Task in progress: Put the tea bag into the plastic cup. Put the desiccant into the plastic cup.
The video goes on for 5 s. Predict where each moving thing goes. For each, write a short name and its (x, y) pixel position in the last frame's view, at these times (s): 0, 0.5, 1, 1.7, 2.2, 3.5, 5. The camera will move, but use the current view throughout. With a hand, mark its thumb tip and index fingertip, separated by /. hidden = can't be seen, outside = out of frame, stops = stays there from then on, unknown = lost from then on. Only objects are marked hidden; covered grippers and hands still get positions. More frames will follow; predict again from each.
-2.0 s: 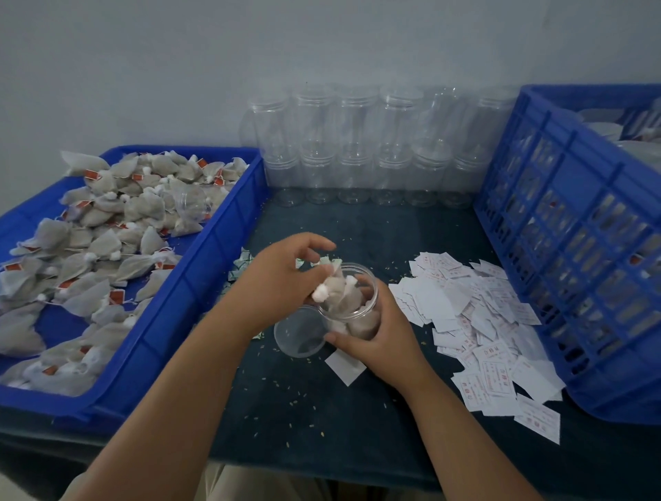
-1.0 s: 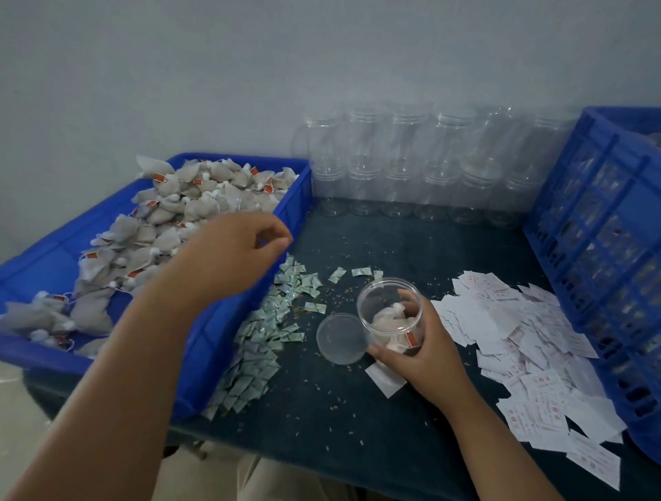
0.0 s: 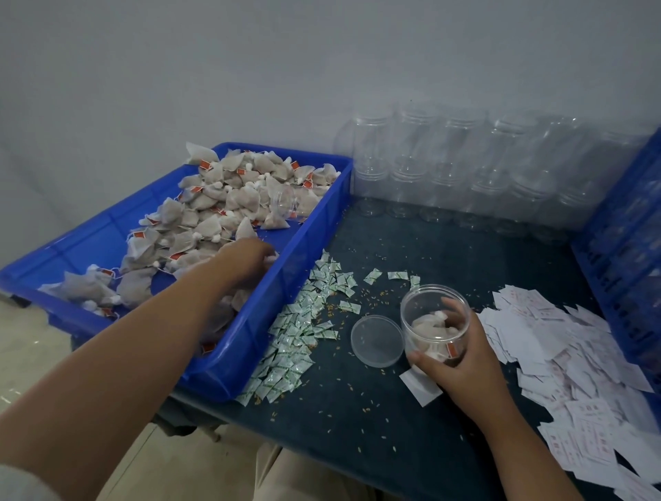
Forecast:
clear plastic cup: (435, 325) (435, 326) (438, 330) (450, 326) (453, 320) (454, 321) (466, 317)
handful of white tea bags: (266, 260) (284, 192) (431, 305) (456, 326) (457, 322) (457, 324) (468, 321)
white paper label: (420, 385) (420, 385) (420, 385) (420, 385) (420, 385) (420, 385) (428, 362)
left hand: (263, 266)/(266, 269) (286, 172)/(302, 181) (451, 306)/(426, 295) (451, 306)/(441, 332) (376, 265)/(383, 256) (438, 277)/(428, 284) (420, 353)/(420, 356)
right hand: (409, 361)/(436, 301) (407, 359)/(437, 300) (407, 347)/(438, 293) (413, 341)/(448, 293) (421, 342)/(459, 295) (422, 342)/(461, 292) (431, 334)/(469, 296)

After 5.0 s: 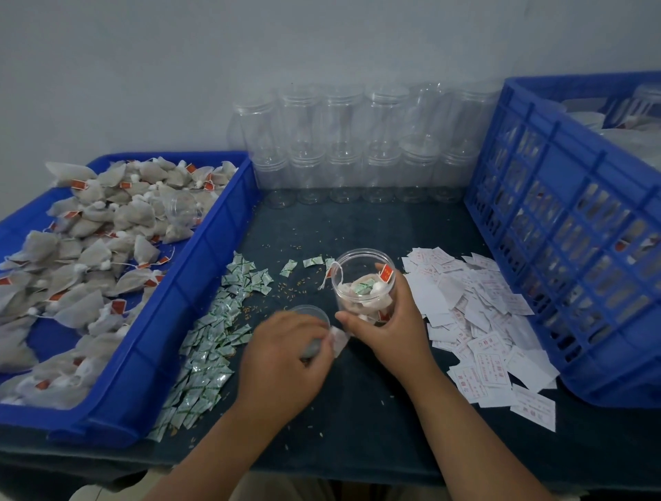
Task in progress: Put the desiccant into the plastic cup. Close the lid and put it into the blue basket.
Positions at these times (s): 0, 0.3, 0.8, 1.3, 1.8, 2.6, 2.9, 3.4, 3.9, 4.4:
clear plastic cup: (365, 288) (360, 294) (358, 289) (357, 297) (347, 298) (363, 298) (363, 311) (367, 314) (366, 304) (367, 293)
clear round plastic lid: (309, 325) (309, 325) (311, 327) (283, 273) (298, 253) (360, 284) (363, 292) (366, 293) (363, 280) (362, 276)
handful of white tea bags: (366, 292) (365, 300) (364, 298) (364, 303) (353, 304) hidden hidden hidden hidden hidden
white paper label: (337, 341) (352, 281) (352, 288) (350, 292) (337, 295) hidden hidden hidden hidden hidden
left hand: (328, 334)/(330, 337) (349, 268)/(346, 272) (319, 340)/(288, 305) (295, 268)/(293, 248) (298, 220)/(312, 206) (392, 314)/(375, 262) (401, 317)/(390, 288) (415, 313)/(387, 291) (390, 288)/(382, 258) (406, 304)/(371, 239)
right hand: (335, 313)/(365, 268) (331, 317)/(359, 264) (331, 316)/(364, 261) (333, 327)/(358, 269) (319, 332)/(350, 270) (333, 326)/(350, 283) (339, 331)/(346, 284) (340, 339)/(340, 296) (341, 331)/(354, 288) (335, 328)/(353, 272)

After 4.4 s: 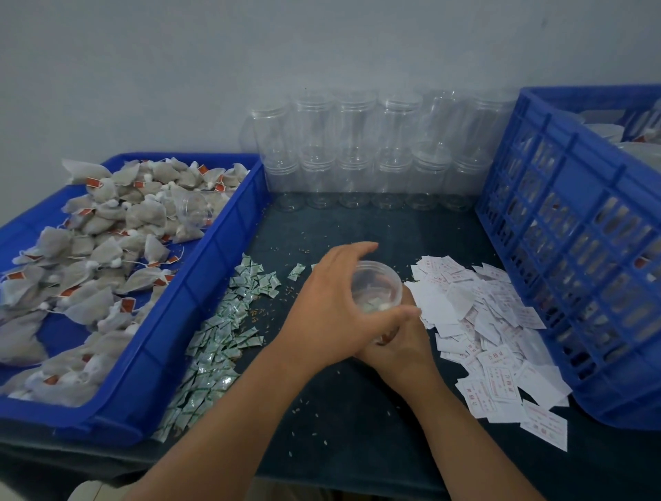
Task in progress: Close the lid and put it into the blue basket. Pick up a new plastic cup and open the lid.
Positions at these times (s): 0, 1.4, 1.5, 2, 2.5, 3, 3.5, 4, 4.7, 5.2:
clear plastic cup: (376, 303) outside outside outside outside outside outside hidden hidden hidden
clear round plastic lid: (374, 287) outside outside outside outside outside outside hidden hidden hidden
clear plastic cup: (397, 131) (397, 131) (397, 131) (397, 131) (397, 131) (397, 131) (397, 131) (396, 128) (353, 301) (361, 303)
clear round plastic lid: (400, 102) (400, 102) (400, 102) (400, 102) (400, 102) (400, 102) (400, 102) (393, 100) (354, 268) (348, 270)
left hand: (417, 316)/(382, 248) (504, 249)/(509, 249) (578, 248)/(579, 223) (653, 268)/outside (656, 278)/outside (478, 270)/(483, 256) (343, 292)/(327, 311) (340, 290)/(324, 309) (309, 267)/(328, 290) (380, 285)/(369, 230)
right hand: (343, 336)/(363, 280) outside outside outside outside (518, 182)/(502, 173) (371, 216)/(389, 182) (382, 117)/(403, 105) (344, 301)/(379, 245) (336, 326)/(360, 279)

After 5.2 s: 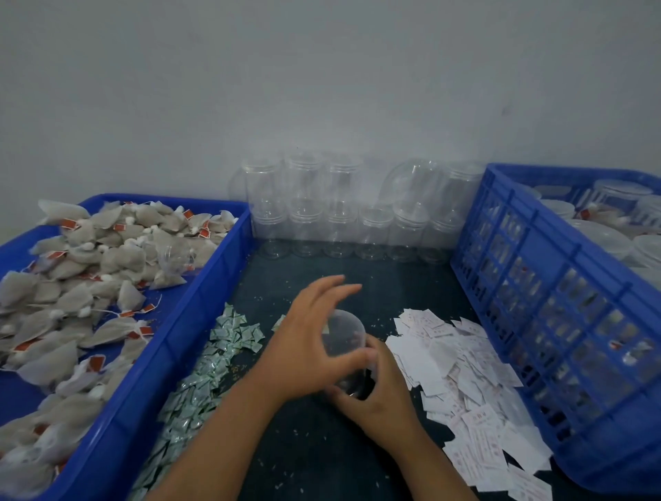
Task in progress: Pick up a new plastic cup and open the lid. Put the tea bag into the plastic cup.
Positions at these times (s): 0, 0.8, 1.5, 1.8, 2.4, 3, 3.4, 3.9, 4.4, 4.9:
clear plastic cup: (349, 362) (403, 341) (365, 366) (363, 365) (366, 361) (365, 361) (364, 361) (356, 369) (356, 364) (360, 370)
clear round plastic lid: (342, 334) (331, 368) (300, 388) stops
white tea bag with red tag: hidden hidden hidden hidden (146, 303) (192, 263) (262, 360) (345, 315) (358, 375) (358, 386)
white tea bag with red tag: hidden hidden hidden hidden hidden hidden (286, 369) (299, 376) (309, 378) (360, 339)
left hand: (372, 349)/(361, 291) (325, 329)/(334, 341) (274, 284)/(270, 292) (142, 322)/(144, 305) (154, 319)/(148, 299) (198, 246)/(185, 247) (265, 339)/(267, 345) (349, 304)/(331, 306) (301, 370)/(308, 354) (357, 325)/(352, 326)
right hand: (324, 387)/(348, 337) (358, 357)/(418, 319) (330, 405)/(367, 336) (328, 409)/(360, 341) (334, 395)/(368, 334) (335, 393)/(370, 337) (336, 392)/(370, 332) (324, 403)/(356, 336) (327, 394)/(364, 335) (323, 396)/(357, 336)

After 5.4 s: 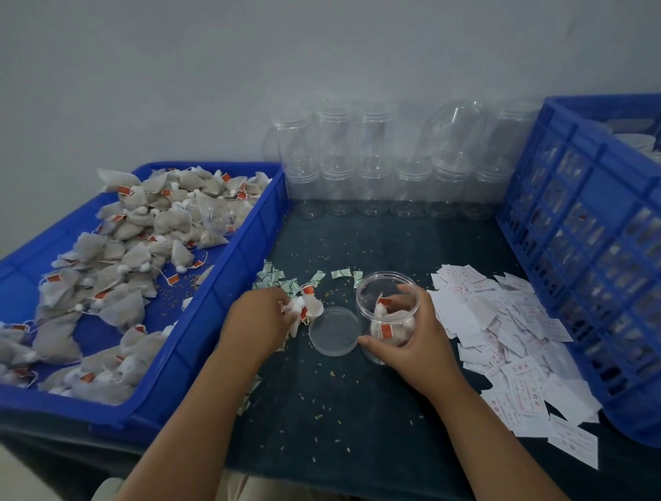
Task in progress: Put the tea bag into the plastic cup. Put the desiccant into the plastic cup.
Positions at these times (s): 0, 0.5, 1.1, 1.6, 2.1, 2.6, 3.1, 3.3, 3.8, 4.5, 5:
clear plastic cup: (387, 315) (387, 317) (389, 313) (384, 311) (384, 313) (383, 312) (385, 310) (385, 311) (388, 313) (402, 305) (475, 279)
clear round plastic lid: (335, 332) (335, 332) (335, 332) (335, 332) (341, 303) (336, 328) (331, 364) (329, 379) (335, 429) stops
white tea bag with red tag: (304, 308) (381, 283) (397, 321) (388, 315) (388, 317) hidden hidden hidden hidden hidden hidden
white tea bag with red tag: (290, 322) (340, 318) (321, 305) (311, 298) (316, 282) (385, 317) (385, 317) (385, 318) (387, 319) (402, 314) (468, 285)
small green desiccant packet: hidden hidden hidden hidden hidden hidden (322, 279) (322, 279) (318, 277) (408, 304) hidden
left hand: (293, 307)/(284, 313) (381, 275)/(374, 278) (390, 291)/(391, 306) (310, 288)/(306, 294) (330, 270)/(314, 278) (334, 277)/(335, 263) (356, 358)/(330, 330) (349, 337)/(321, 334) (322, 279)/(310, 270) (377, 250)/(377, 260) (430, 325)/(415, 319)
right hand: (357, 343)/(393, 286) (354, 343)/(390, 286) (360, 332)/(392, 285) (358, 344)/(390, 288) (357, 342)/(390, 287) (356, 346)/(390, 286) (356, 343)/(391, 286) (356, 345)/(391, 287) (359, 342)/(392, 288) (370, 334)/(410, 278) (435, 289)/(493, 263)

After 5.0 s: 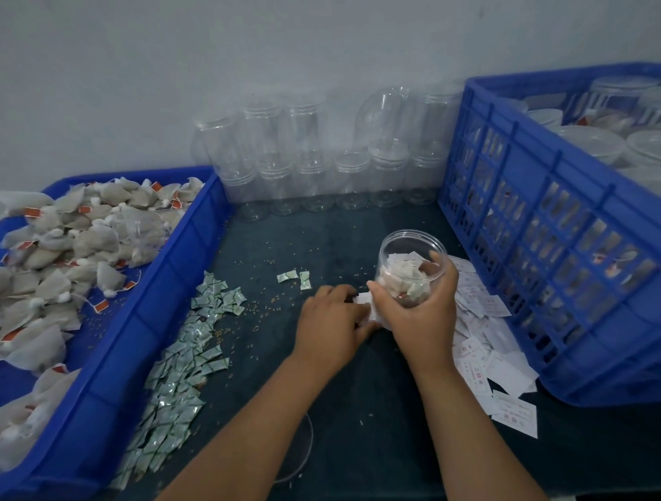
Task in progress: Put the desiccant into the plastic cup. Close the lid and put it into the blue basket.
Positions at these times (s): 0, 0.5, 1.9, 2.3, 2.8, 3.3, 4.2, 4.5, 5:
clear plastic cup: (410, 269) (411, 271) (344, 303) (333, 317) (336, 322) (343, 317) (331, 334) (329, 333) (313, 337)
clear round plastic lid: (293, 447) (293, 447) (281, 430) (267, 298) (324, 304) (332, 300) (328, 309) (324, 305) (301, 312)
white tea bag with red tag: (404, 275) (405, 277) (342, 315) (334, 328) hidden hidden hidden hidden hidden
white paper label: (365, 305) (361, 305) (349, 300) (338, 311) hidden hidden hidden hidden hidden
left hand: (377, 319)/(364, 313) (348, 313)/(355, 305) (306, 429)/(275, 396) (270, 288)/(275, 272) (366, 331)/(350, 288) (363, 302)/(347, 273) (351, 324)/(358, 291) (349, 322)/(344, 269) (332, 328)/(306, 269)
right hand: (371, 284)/(427, 250) (372, 286)/(427, 250) (314, 341)/(350, 275) (306, 358)/(332, 284) (307, 351)/(320, 297) (315, 344)/(318, 312) (317, 360)/(322, 306) (310, 359)/(316, 311) (294, 364)/(304, 291)

